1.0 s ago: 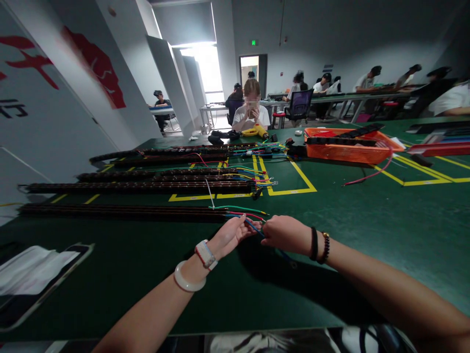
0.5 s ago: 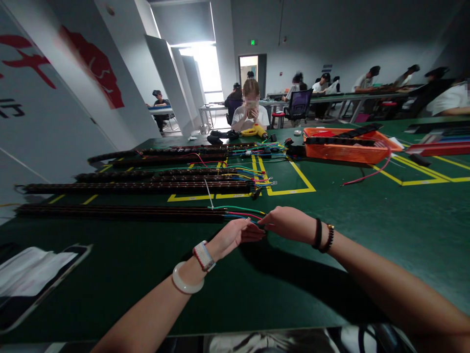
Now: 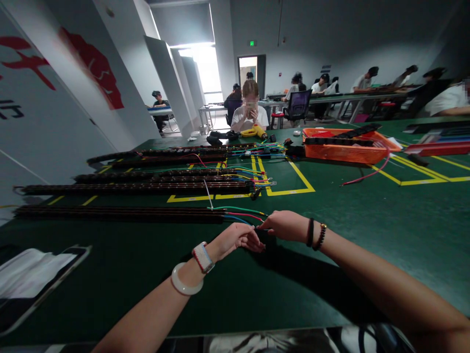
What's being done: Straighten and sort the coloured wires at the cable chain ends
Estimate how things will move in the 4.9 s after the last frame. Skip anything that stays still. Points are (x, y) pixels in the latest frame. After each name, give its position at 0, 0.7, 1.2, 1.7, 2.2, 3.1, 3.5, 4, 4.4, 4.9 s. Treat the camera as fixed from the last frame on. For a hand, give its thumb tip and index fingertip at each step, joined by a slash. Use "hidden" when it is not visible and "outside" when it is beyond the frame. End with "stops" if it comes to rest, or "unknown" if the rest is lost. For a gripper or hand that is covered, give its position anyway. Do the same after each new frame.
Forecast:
left hand: (255, 227)/(261, 243) (256, 227)/(261, 242) (256, 226)/(260, 242) (257, 227)/(261, 244) (257, 226)/(262, 243) (252, 221)/(261, 231) (244, 217)/(250, 219) (248, 213)/(247, 216) (249, 214)/(252, 216) (248, 213)/(254, 217)
right hand: (270, 234)/(258, 230) (260, 202)/(260, 203) (253, 207)/(252, 209) (244, 212)/(253, 218) (241, 214)/(254, 223) (246, 220)/(252, 223) (246, 218)/(252, 220) (246, 225)/(245, 224) (256, 235)/(251, 223) (257, 236)/(260, 234)

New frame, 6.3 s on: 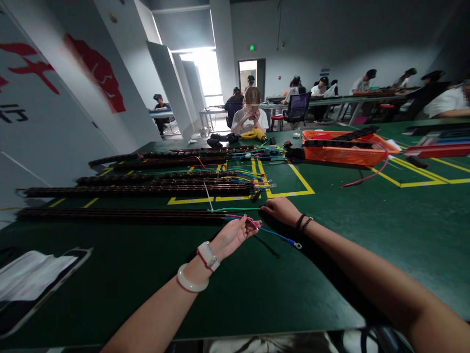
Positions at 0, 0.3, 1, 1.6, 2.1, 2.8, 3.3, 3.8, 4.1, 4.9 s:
left hand: (247, 216)/(254, 221) (247, 217)/(254, 221) (247, 217)/(254, 220) (247, 218)/(254, 221) (250, 218)/(259, 224) (263, 230)/(266, 244) (262, 228)/(265, 243) (264, 228)/(266, 244) (263, 228)/(265, 243) (259, 227)/(266, 239)
right hand: (262, 208)/(270, 212) (259, 212)/(268, 215) (256, 217)/(264, 220) (253, 221)/(270, 224) (266, 231)/(273, 233) (267, 235)/(275, 233) (266, 208)/(268, 209) (244, 215)/(247, 218) (240, 217)/(246, 221) (241, 220)/(252, 226)

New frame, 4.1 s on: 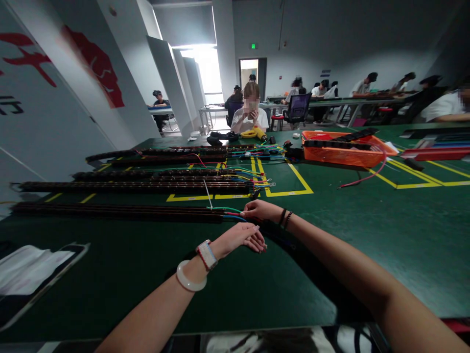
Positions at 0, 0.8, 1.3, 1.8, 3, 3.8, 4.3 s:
left hand: (262, 226)/(264, 241) (258, 225)/(265, 237) (243, 214)/(247, 216) unknown
right hand: (239, 215)/(245, 219) (240, 218)/(251, 224) (243, 218)/(246, 220) (244, 230)/(240, 222) (256, 229)/(255, 232) (261, 211)/(268, 211) (251, 216)/(263, 218)

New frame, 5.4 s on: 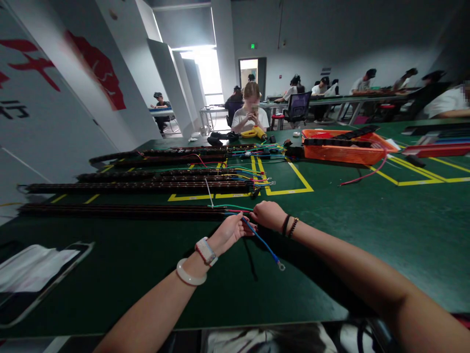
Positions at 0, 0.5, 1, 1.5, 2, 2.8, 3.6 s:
left hand: (243, 214)/(249, 219) (244, 214)/(250, 220) (245, 213)/(251, 220) (261, 227)/(261, 235) (260, 226)/(261, 234) (264, 231)/(260, 236) (258, 239)/(263, 240)

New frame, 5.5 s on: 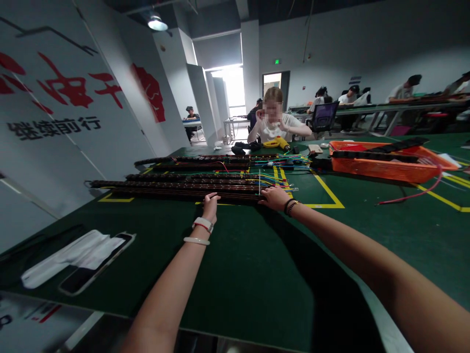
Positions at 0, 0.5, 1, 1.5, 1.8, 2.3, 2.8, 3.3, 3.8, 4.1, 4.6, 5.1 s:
black cable chain with green, yellow and blue wires: (202, 177) (202, 177) (202, 177) (199, 167) (199, 167) (200, 161) (191, 151) (177, 157) (167, 165) (172, 189) (185, 212) (182, 218)
right hand: (259, 203)/(263, 198) (267, 174)/(268, 171) (265, 171)/(267, 167) (255, 137)/(254, 137) (256, 153)/(254, 154) (264, 177)/(265, 174) (268, 192)/(266, 190) (267, 195)/(264, 194) (263, 197)/(260, 199) (258, 206)/(256, 206) (272, 219)/(272, 216) (273, 233)/(274, 231)

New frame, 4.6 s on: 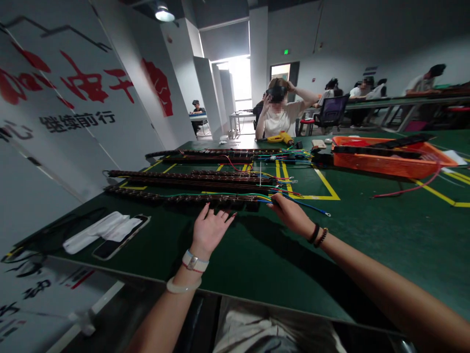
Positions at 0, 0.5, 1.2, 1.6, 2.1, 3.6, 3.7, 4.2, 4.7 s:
black cable chain with green, yellow and blue wires: (192, 199) (189, 204) (184, 203) (183, 205) (180, 204) stops
left hand: (211, 205)/(213, 209) (216, 220)/(215, 213) (240, 217)/(240, 208) (276, 228)/(276, 231) (292, 229)/(291, 251) (265, 214)/(268, 214) (266, 214)/(270, 214) (268, 214)/(274, 214) (269, 214)/(273, 218)
right hand: (269, 206)/(270, 204) (270, 219)/(271, 218) (260, 216)/(266, 220) (264, 216)/(267, 218) (264, 223)/(271, 224) (270, 228)/(263, 217) (270, 227)/(269, 217) (273, 228)/(276, 227) (277, 229)/(278, 229)

